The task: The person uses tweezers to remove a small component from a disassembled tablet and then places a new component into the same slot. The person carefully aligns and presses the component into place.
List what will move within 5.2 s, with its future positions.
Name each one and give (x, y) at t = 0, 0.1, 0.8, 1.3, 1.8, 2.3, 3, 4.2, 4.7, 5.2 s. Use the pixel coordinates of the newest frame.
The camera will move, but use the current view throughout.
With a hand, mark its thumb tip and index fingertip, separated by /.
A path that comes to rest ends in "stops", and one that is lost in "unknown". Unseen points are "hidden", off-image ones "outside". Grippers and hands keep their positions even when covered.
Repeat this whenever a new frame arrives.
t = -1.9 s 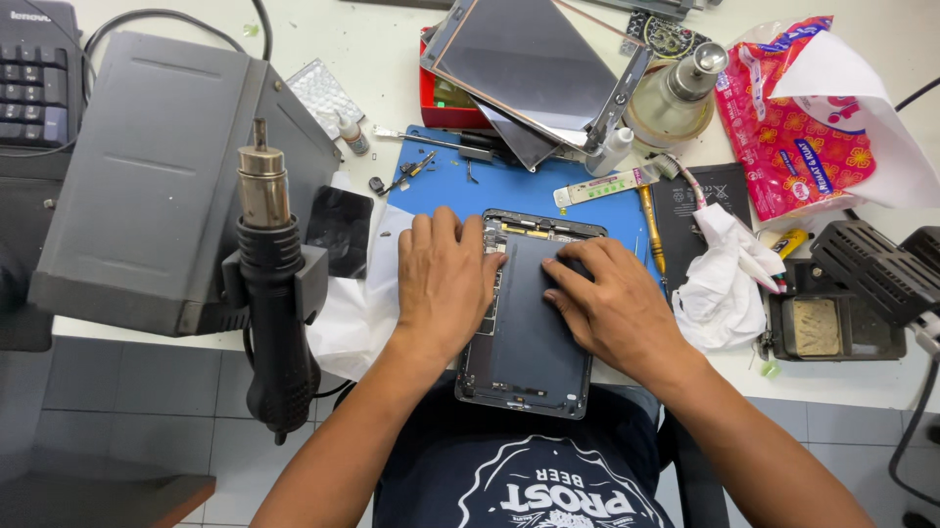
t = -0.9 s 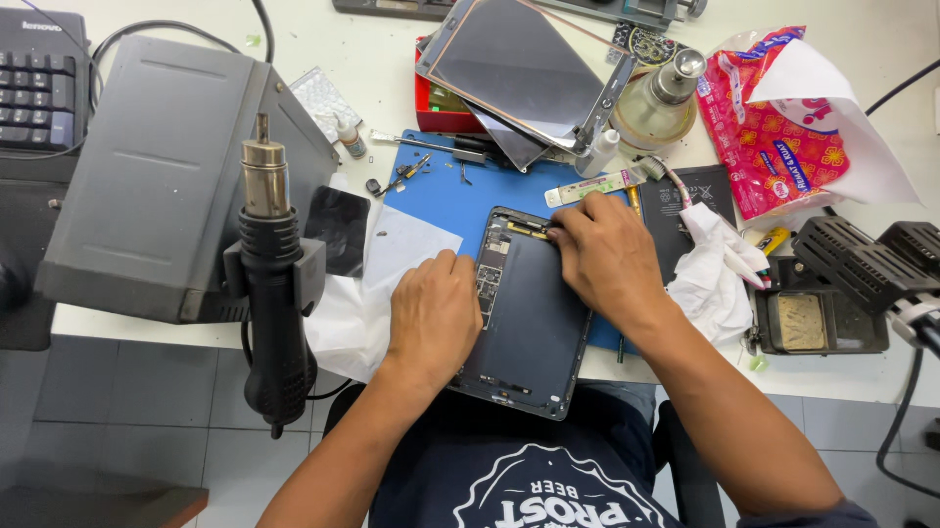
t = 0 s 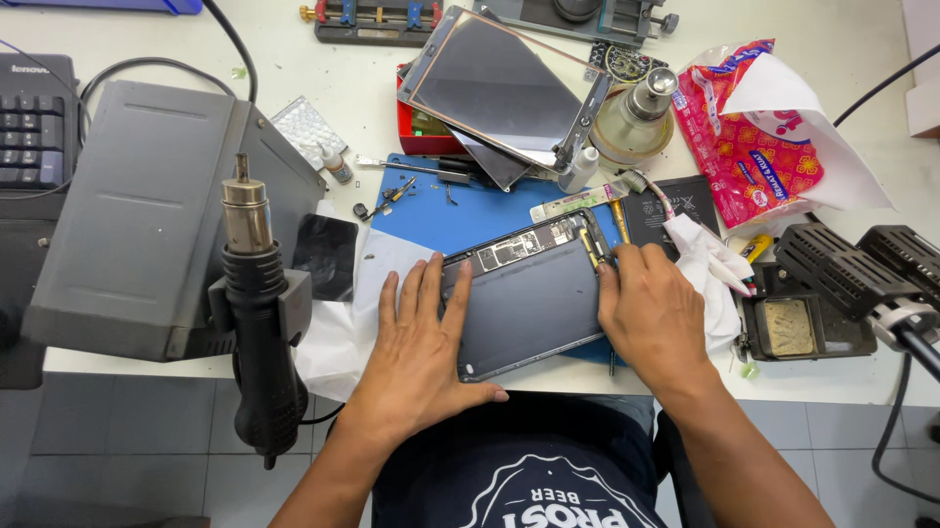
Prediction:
thin green metal tweezers: (613, 359) (613, 359) (613, 359) (616, 311) (619, 279) (499, 284) (489, 277) stops
left hand: (507, 401)/(469, 264) (505, 399)/(462, 263) (463, 283)/(443, 237) (425, 275)/(435, 241) (447, 276)/(442, 254) (458, 278)/(456, 260) (458, 278)/(455, 266) (461, 275)/(455, 257) (460, 276)/(456, 264) (461, 275)/(456, 265)
right hand: (604, 271)/(620, 270) (596, 278)/(612, 276) (636, 278)/(633, 257) (617, 291)/(620, 266) (618, 286)/(607, 258) (505, 296)/(496, 277) (492, 288)/(488, 271) (489, 294)/(489, 279) (488, 290)/(486, 274) (488, 288)/(482, 270)

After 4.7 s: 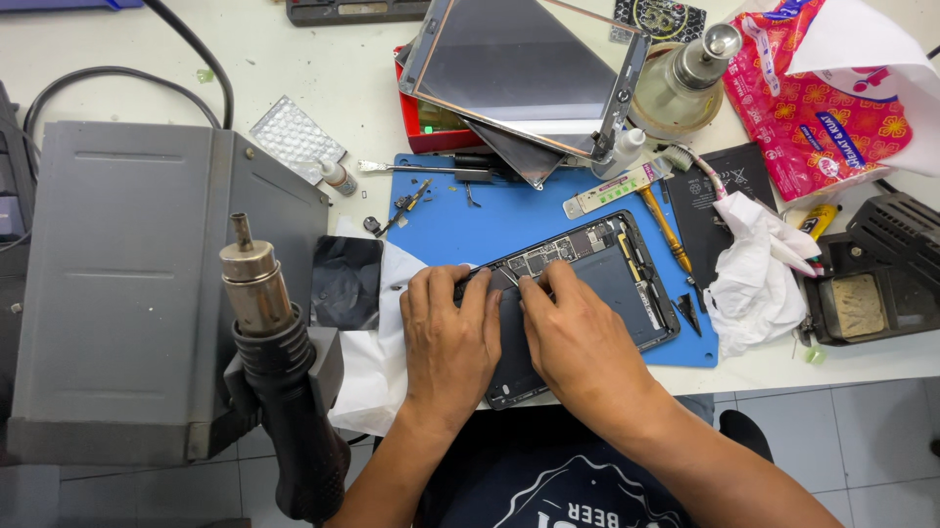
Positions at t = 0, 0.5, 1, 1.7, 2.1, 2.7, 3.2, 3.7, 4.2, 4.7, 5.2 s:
thin green metal tweezers: (520, 287) (520, 288) (525, 307) stops
right hand: (527, 306)/(521, 285) (527, 303)/(516, 282) (529, 311)/(519, 298) (538, 314)/(531, 329) (533, 314)/(527, 320) (528, 312)/(523, 316) stops

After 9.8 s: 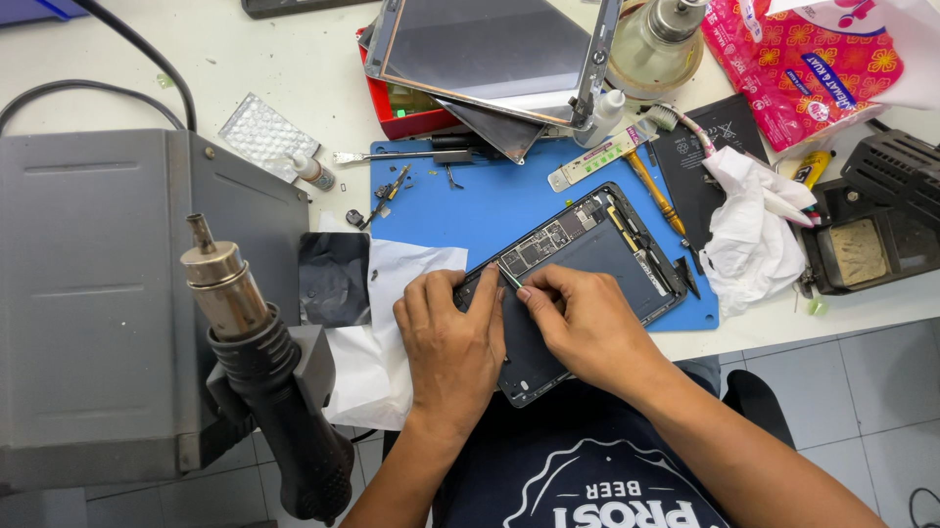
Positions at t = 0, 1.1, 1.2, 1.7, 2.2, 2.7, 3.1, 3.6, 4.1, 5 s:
opened dark tablet chassis: (561, 295) (562, 294) (562, 293) (562, 294) (563, 293) (565, 293) (575, 283) stops
thin green metal tweezers: (524, 289) (524, 291) (523, 290) (523, 291) (524, 291) (547, 288) (588, 274) (551, 287) (544, 289) (540, 289)
right hand: (527, 290)/(520, 299) (528, 293)/(520, 296) (527, 292)/(519, 295) (524, 292)/(521, 295) (526, 294)/(521, 295) (543, 294)/(544, 282) (573, 273)/(568, 258) (556, 295)/(554, 280) (551, 302)/(547, 290) (550, 300)/(544, 287)

